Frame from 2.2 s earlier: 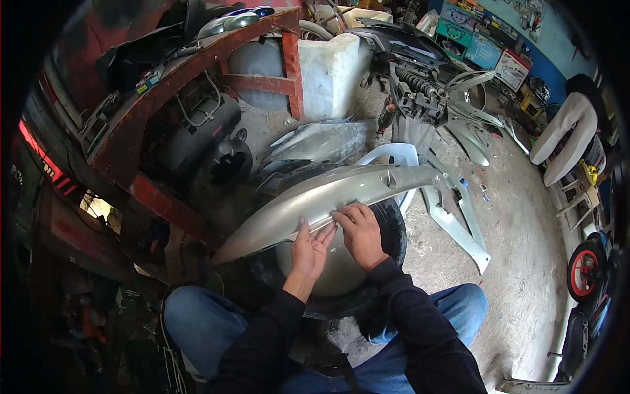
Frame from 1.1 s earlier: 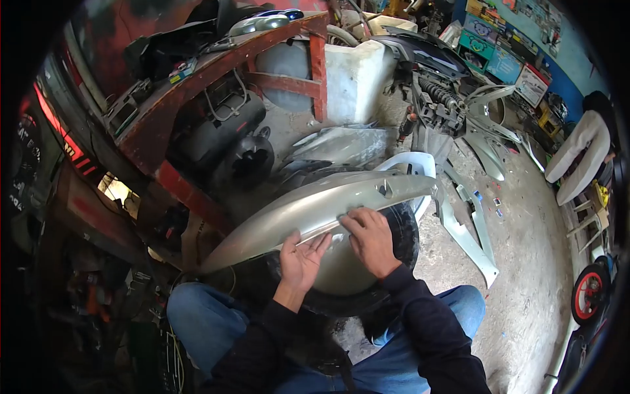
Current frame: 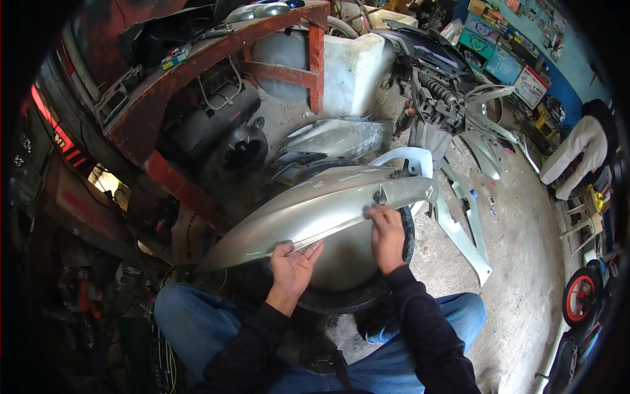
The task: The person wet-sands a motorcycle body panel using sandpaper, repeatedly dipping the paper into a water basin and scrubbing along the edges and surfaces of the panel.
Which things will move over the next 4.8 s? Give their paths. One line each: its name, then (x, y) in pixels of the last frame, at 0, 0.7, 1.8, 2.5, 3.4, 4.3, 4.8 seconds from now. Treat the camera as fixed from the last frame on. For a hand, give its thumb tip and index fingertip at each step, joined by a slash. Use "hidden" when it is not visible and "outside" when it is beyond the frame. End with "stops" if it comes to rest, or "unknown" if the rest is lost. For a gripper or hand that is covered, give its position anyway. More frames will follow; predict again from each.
silver motorcycle body panel: (313, 212) (312, 209) (326, 207) (327, 204) stops
small gray sandpaper piece: (369, 210) (367, 214) (359, 216) (357, 217) (357, 216) (391, 203) (371, 213)
left hand: (290, 240)/(303, 228) (284, 231)/(298, 224) (315, 232)/(330, 221) (315, 230)/(330, 219) (308, 228)/(321, 217) stops
right hand: (375, 224)/(369, 209) (373, 226)/(366, 212) (365, 228)/(361, 219) (363, 229)/(359, 220) (361, 227)/(359, 218) (391, 212)/(390, 204) (377, 221)/(376, 211)

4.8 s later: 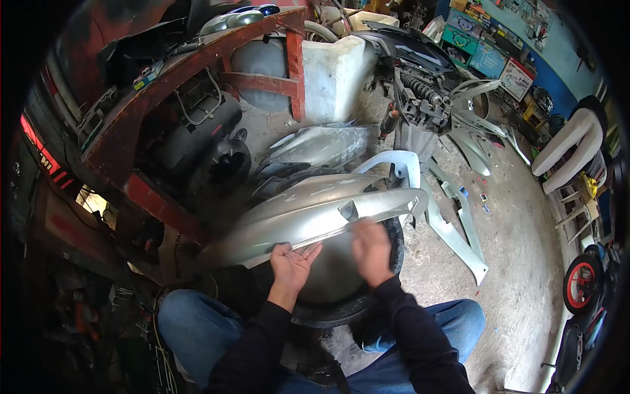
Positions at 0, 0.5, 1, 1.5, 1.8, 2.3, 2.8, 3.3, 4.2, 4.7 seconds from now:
silver motorcycle body panel: (305, 215) (306, 214) (305, 213) (304, 207) (309, 200) (298, 223) (312, 236) (293, 229) (295, 233) (294, 227)
small gray sandpaper piece: (355, 225) (331, 233) (335, 232) (377, 218) (379, 209) (370, 228) (334, 251) (348, 231) (367, 227) (339, 245)
left hand: (289, 242)/(301, 230) (291, 241)/(303, 229) (286, 238)/(299, 227) (278, 231)/(295, 225) (277, 228)/(296, 219) (264, 247)/(282, 239) (321, 253)/(328, 248) (302, 254)/(308, 244) (305, 257)/(309, 250) (305, 259)/(310, 250)
right hand: (362, 232)/(360, 222) (337, 246)/(332, 235) (338, 248)/(332, 238) (378, 230)/(377, 218) (383, 225)/(378, 208) (377, 239)/(369, 229) (341, 265)/(336, 253) (352, 246)/(346, 233) (368, 241)/(365, 229) (339, 263)/(336, 247)

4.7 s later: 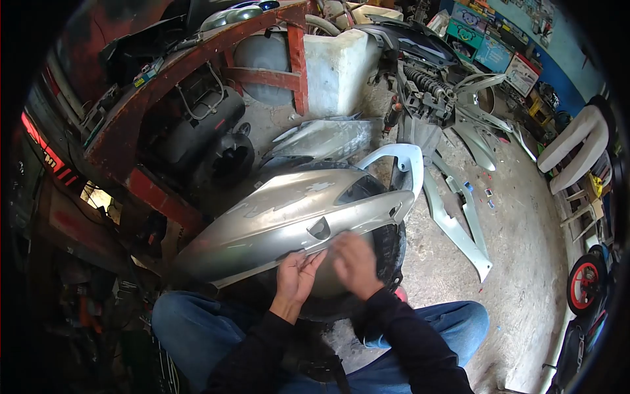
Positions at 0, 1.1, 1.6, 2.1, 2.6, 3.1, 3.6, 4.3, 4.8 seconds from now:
small gray sandpaper piece: (338, 238) (328, 238) (356, 221) (357, 219) (345, 226) (352, 227) (368, 218) (375, 217) (375, 215)
left hand: (304, 252)/(309, 243) (301, 248)/(302, 251) (303, 242)/(305, 243) (297, 245)/(300, 241) (298, 246)/(299, 244) (303, 247)/(308, 237) (297, 249)/(302, 236) (296, 246)/(300, 233) (294, 245)/(298, 231)
right hand: (338, 256)/(335, 240) (333, 252)/(327, 240) (356, 233)/(355, 220) (356, 235)/(353, 219) (349, 242)/(342, 230) (354, 242)/(348, 229) (369, 230)/(368, 217) (375, 228)/(373, 217) (377, 226)/(374, 215)

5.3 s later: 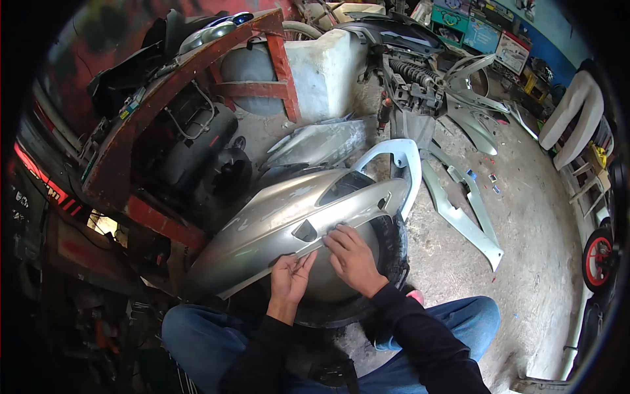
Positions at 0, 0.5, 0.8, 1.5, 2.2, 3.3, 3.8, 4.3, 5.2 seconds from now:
small gray sandpaper piece: (332, 230) (356, 220) (375, 205) (365, 213) (346, 222) (356, 197) (343, 197) (334, 202) (348, 221)
left hand: (295, 254)/(299, 241) (293, 254)/(298, 240) (292, 253)/(297, 239) (296, 253)/(299, 243) (302, 251)/(304, 243) (303, 251)/(305, 241) (305, 252)/(313, 241) (308, 253)/(314, 240) (302, 248)/(305, 236)
right hand: (338, 248)/(328, 239) (362, 235)/(355, 224) (374, 218)/(370, 209) (363, 226)/(359, 217) (347, 235)/(343, 223) (345, 214)/(350, 196) (329, 212)/(335, 194) (320, 221)/(325, 203) (348, 235)/(344, 222)

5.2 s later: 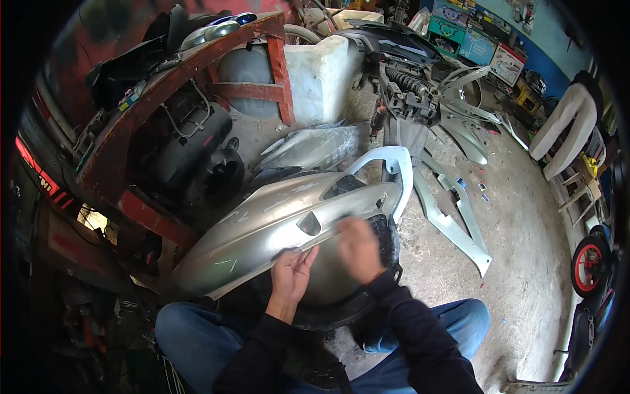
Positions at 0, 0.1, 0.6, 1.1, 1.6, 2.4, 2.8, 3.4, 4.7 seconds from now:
silver motorcycle body panel: (283, 225) (283, 223) (287, 220) (280, 221) (285, 220) (282, 226) (280, 233) (283, 252) (282, 250)
small gray sandpaper piece: (343, 224) (322, 231) (351, 217) (354, 211) (334, 202) (351, 192) (302, 226) (331, 234) (337, 223)
right hand: (343, 238)/(339, 224) (328, 247)/(321, 236) (354, 226)/(349, 217) (357, 218)/(353, 214) (322, 216)/(329, 201) (343, 209)/(341, 194) (313, 243)/(307, 231) (332, 248)/(327, 237) (337, 238)/(334, 225)

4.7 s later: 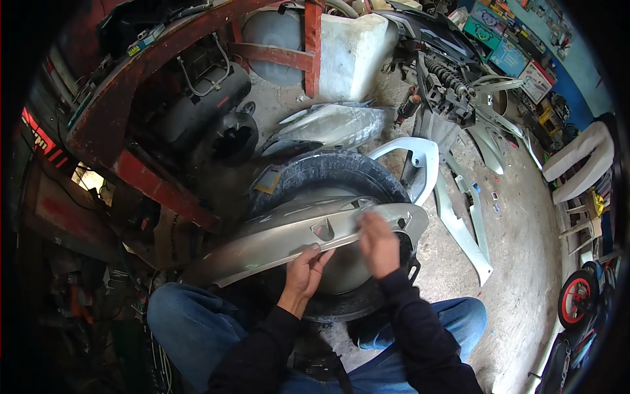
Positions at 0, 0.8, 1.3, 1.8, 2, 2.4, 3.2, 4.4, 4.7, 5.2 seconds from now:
small gray sandpaper piece: (365, 214) (356, 221) (349, 221) (343, 225) (353, 209) (359, 226) (340, 231) (378, 211) (368, 208) (389, 207)
left hand: (316, 245)/(314, 229) (316, 243)/(315, 227) (315, 244)/(316, 230) (316, 243)/(315, 226) (321, 242)/(318, 225) (318, 242)/(317, 226) (323, 236)/(321, 217) (317, 238)/(321, 223) stops
right hand: (363, 230)/(361, 216) (357, 237)/(354, 221) (349, 233)/(348, 216) (343, 243)/(339, 227) (349, 226)/(346, 213) (357, 242)/(356, 229) (344, 239)/(344, 233) (375, 217)/(376, 210) (354, 225)/(358, 210) (371, 221)/(374, 208)

